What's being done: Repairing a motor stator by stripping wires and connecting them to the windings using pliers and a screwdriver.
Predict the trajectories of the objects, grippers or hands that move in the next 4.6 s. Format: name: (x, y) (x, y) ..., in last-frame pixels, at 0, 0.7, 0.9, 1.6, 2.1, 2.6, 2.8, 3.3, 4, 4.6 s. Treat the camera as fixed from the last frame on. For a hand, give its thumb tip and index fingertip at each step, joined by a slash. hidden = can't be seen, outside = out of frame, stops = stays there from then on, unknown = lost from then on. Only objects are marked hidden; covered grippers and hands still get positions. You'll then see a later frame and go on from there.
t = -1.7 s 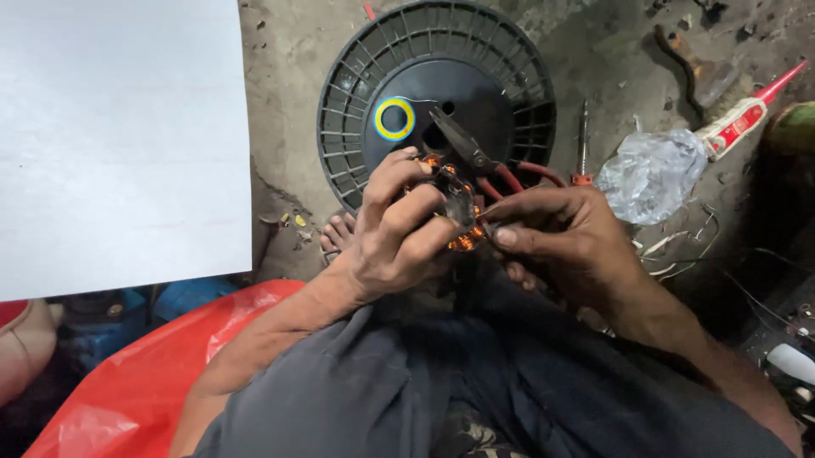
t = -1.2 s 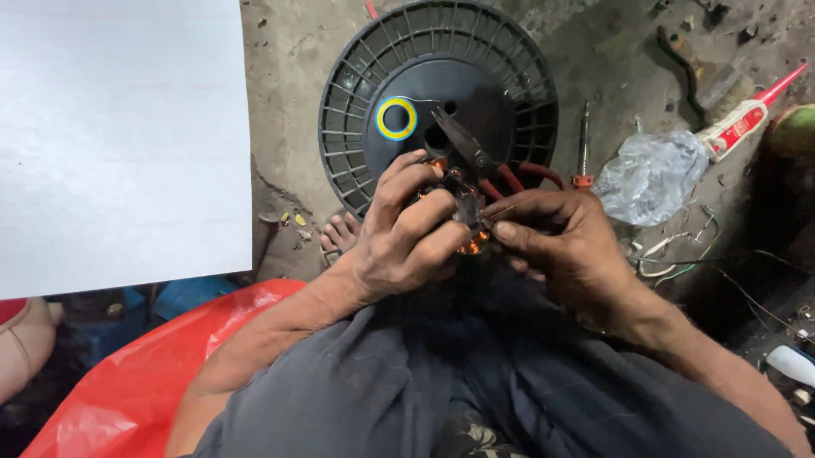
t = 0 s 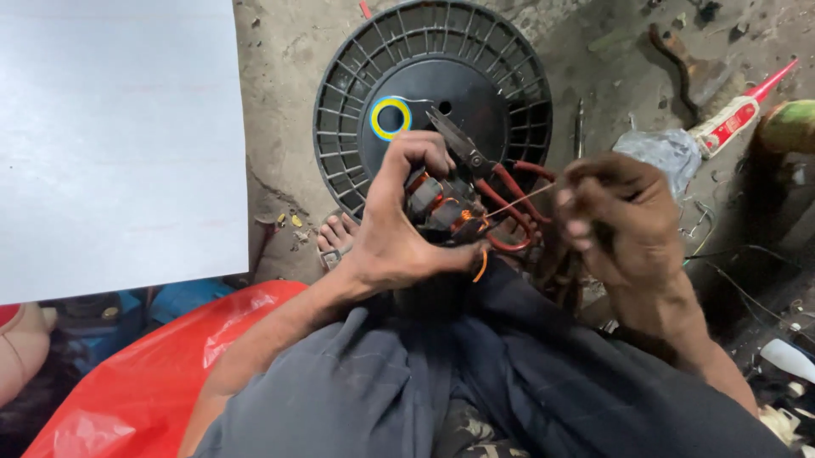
copper-wound motor stator: (446, 209) (451, 214) (451, 209) (464, 224) (456, 222) (463, 232) (465, 224) (461, 248) (459, 247) (470, 230)
left hand: (479, 234)/(440, 171) (478, 256)/(454, 186) (480, 256)/(454, 183) (477, 267)/(481, 203) (464, 238)/(475, 197) (471, 246)/(485, 208) (471, 239)/(484, 201) (466, 225)/(488, 239) (462, 232)/(492, 233) (484, 247)/(489, 212)
right hand: (568, 195)/(563, 179) (500, 246)/(494, 227) (523, 226)/(512, 213) (499, 249)/(496, 226) (566, 187)/(558, 167) (493, 246)/(490, 222) (511, 217)/(505, 202) (528, 234)/(522, 197) (573, 190)/(566, 175) (503, 230)/(508, 207)

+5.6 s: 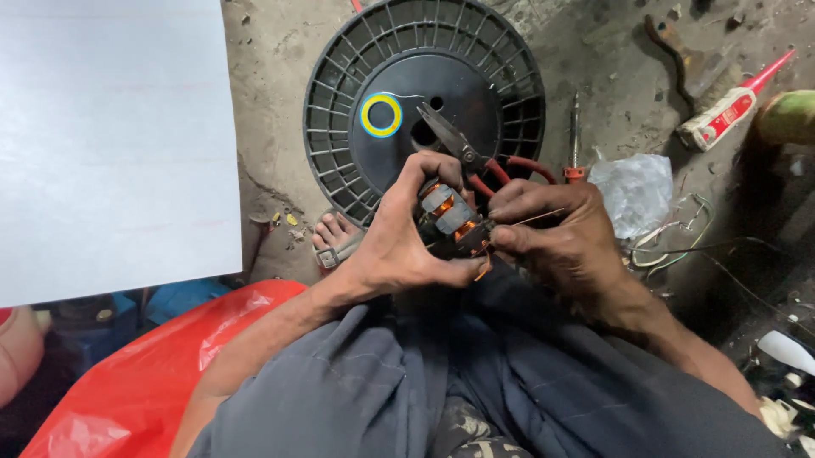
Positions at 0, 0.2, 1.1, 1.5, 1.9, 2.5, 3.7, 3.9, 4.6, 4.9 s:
copper-wound motor stator: (452, 219) (439, 213) (449, 224) (443, 210) (448, 217) (439, 204) (456, 243) (459, 243) (456, 232) (456, 217)
left hand: (481, 257)/(453, 189) (472, 255)/(441, 183) (477, 235)/(441, 190) (480, 257)/(443, 182) (475, 255)/(450, 191) (466, 243)/(444, 179) (468, 230)/(479, 215) (465, 239)/(488, 226) (461, 245)/(481, 208) (487, 260)/(457, 188)
right hand: (497, 236)/(501, 219) (622, 205)/(601, 164) (513, 219)/(504, 210) (510, 243)/(489, 218) (494, 245)/(482, 225) (585, 187)/(575, 174) (532, 216)/(534, 186) (505, 228)/(506, 205) (583, 179)/(576, 159) (501, 237)/(495, 209)

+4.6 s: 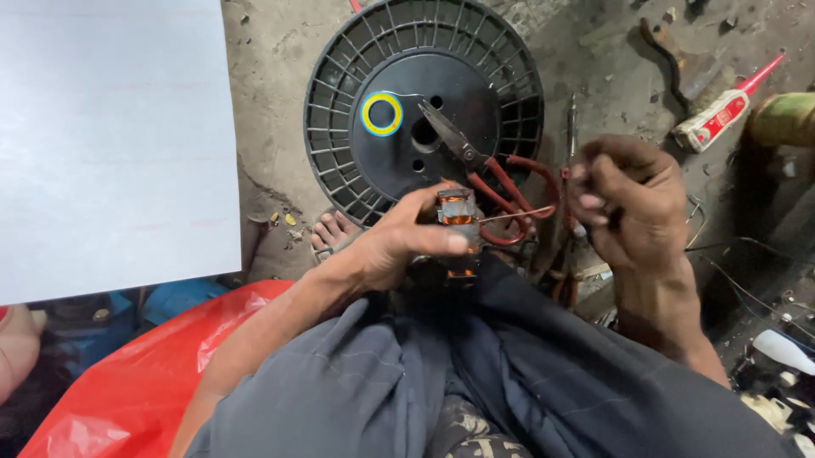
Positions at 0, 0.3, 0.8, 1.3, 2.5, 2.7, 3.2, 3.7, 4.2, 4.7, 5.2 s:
copper-wound motor stator: (458, 233) (458, 217) (458, 222) (454, 213) (418, 183) (404, 190) (399, 178) (432, 203) (433, 205) (429, 206) (425, 217)
orange-handled pliers: (555, 267) (555, 267) (555, 267) (555, 267) (555, 267) (558, 276) (565, 296) (574, 222) (564, 233) (555, 238) (540, 243)
left hand: (463, 246)/(482, 209) (489, 260)/(459, 189) (489, 263)/(461, 192) (483, 245)/(448, 183) (382, 188)/(430, 134) (351, 145)/(433, 152) (364, 135)/(446, 156) (445, 232)/(451, 162) (448, 239)/(457, 170) (441, 238)/(457, 170) (416, 231)/(457, 174)
right hand: (583, 181)/(576, 161) (503, 238)/(496, 210) (498, 237)/(500, 222) (513, 231)/(501, 204) (587, 237)/(586, 259) (549, 284)/(577, 270) (563, 303)/(564, 290) (608, 278)/(580, 191) (616, 275)/(558, 198) (591, 280)/(552, 207) (575, 282)/(534, 212)

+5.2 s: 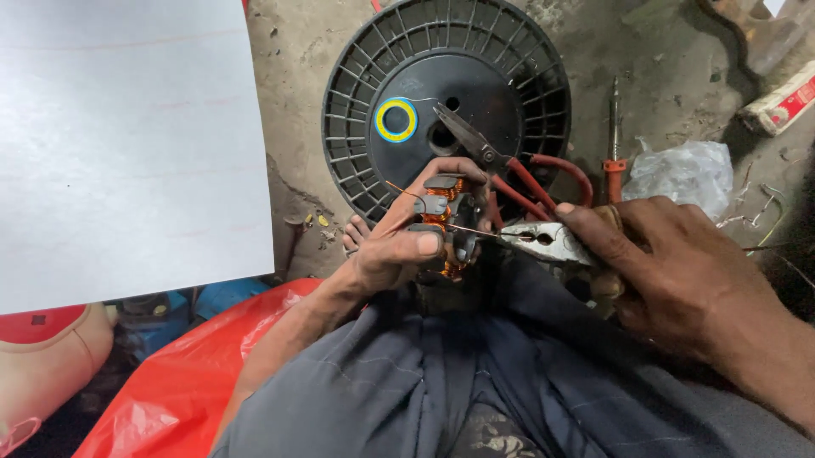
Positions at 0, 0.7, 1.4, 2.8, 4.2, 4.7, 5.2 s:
copper-wound motor stator: (446, 225) (439, 211) (439, 204) (441, 219) (439, 213) (424, 204) (429, 206)
orange-handled pliers: (576, 247) (565, 248) (544, 226) (573, 234) (542, 248) (549, 243) (540, 241)
left hand: (434, 242)/(481, 178) (434, 230)/(465, 160) (474, 274)/(445, 156) (434, 269)/(462, 164) (424, 221)/(469, 164) (398, 198)/(451, 148) (412, 217)/(455, 150)
right hand: (619, 287)/(571, 213) (597, 295)/(558, 206) (603, 279)/(537, 189) (614, 273)/(553, 195) (583, 276)/(527, 221) (593, 294)/(541, 213) (636, 287)/(536, 205)

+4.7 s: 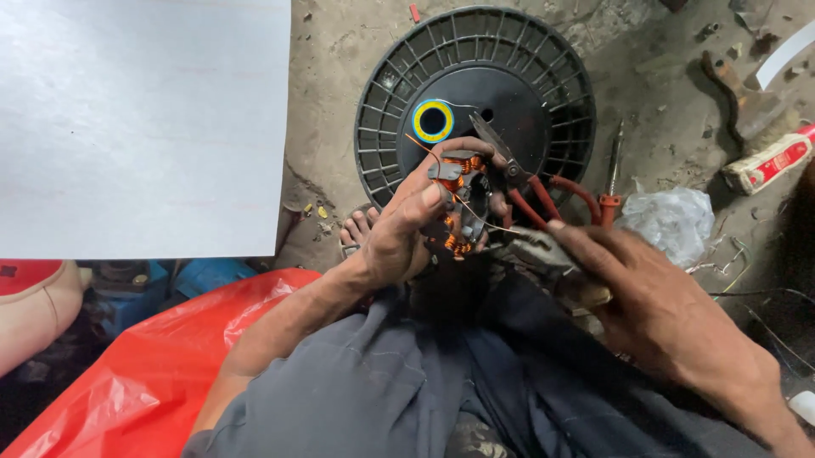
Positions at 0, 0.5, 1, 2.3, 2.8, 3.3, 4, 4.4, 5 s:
copper-wound motor stator: (460, 204) (467, 206) (471, 210) (450, 205) (457, 219) (461, 225) (455, 222) (455, 225) (460, 227)
orange-handled pliers: (560, 258) (553, 256) (549, 260) (512, 193) stops
left hand: (441, 193)/(489, 155) (458, 213)/(492, 157) (459, 210)/(503, 167) (425, 170)/(490, 156) (461, 189)/(503, 185) (476, 202)/(496, 210) (469, 181)/(482, 209) (475, 192)/(464, 217) (476, 197)/(475, 219)
right hand: (591, 312)/(554, 230) (632, 309)/(553, 221) (586, 298)/(543, 234) (488, 243)/(502, 212) (489, 218)/(495, 218) (500, 222)/(510, 220) (479, 240)/(479, 237) (488, 229)/(492, 222) (477, 244)/(482, 241)

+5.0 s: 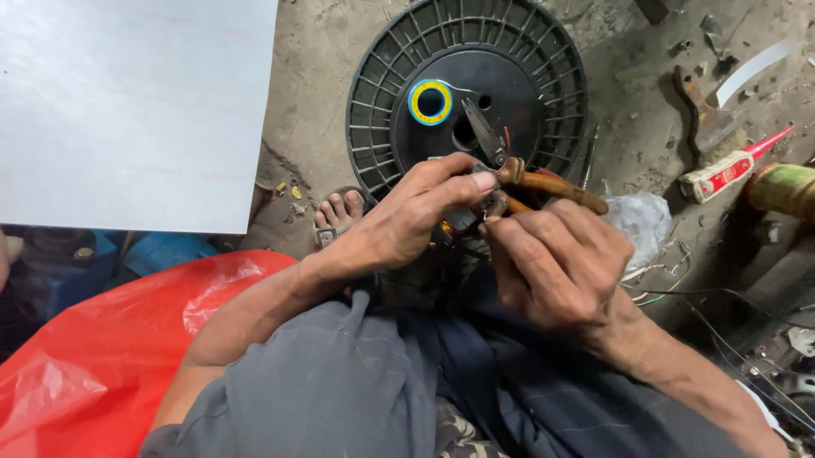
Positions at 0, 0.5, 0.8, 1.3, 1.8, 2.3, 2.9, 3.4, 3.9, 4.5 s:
copper-wound motor stator: (469, 210) (465, 206) (465, 204) (443, 183) (433, 136) (471, 174) (460, 155) (451, 152) stops
orange-handled pliers: (516, 184) (516, 184) (516, 184) (518, 187) (512, 135) (533, 94) (552, 108) stops
red-handled scissors: (493, 148) (493, 148) (493, 148) (493, 148) (516, 111) (530, 158) stops
blue and yellow solder spool: (430, 102) (430, 102) (430, 102) (430, 102) (430, 102) (430, 102) (430, 102) (430, 102) (445, 59) (474, 214)
orange-handled soldering iron: (590, 163) (590, 163) (590, 163) (590, 163) (590, 163) (590, 163) (590, 163) (595, 203) (660, 265) (598, 181)
left hand: (490, 179)/(481, 204) (480, 171)/(475, 200) (485, 177)/(461, 200) (410, 120)/(494, 156) (402, 194)/(428, 67) (466, 238)/(471, 124) (432, 213)/(428, 106) (393, 89)/(421, 69) (433, 80)/(438, 57) (478, 226)/(489, 201)
right hand: (492, 227)/(496, 224) (497, 226)/(494, 222) (506, 214)/(505, 214) (539, 167)/(554, 153) (515, 151)/(526, 109) (518, 110)/(553, 56) (678, 169)/(683, 157) (576, 214)/(581, 221) (627, 264)/(641, 265) (530, 212)/(512, 204)

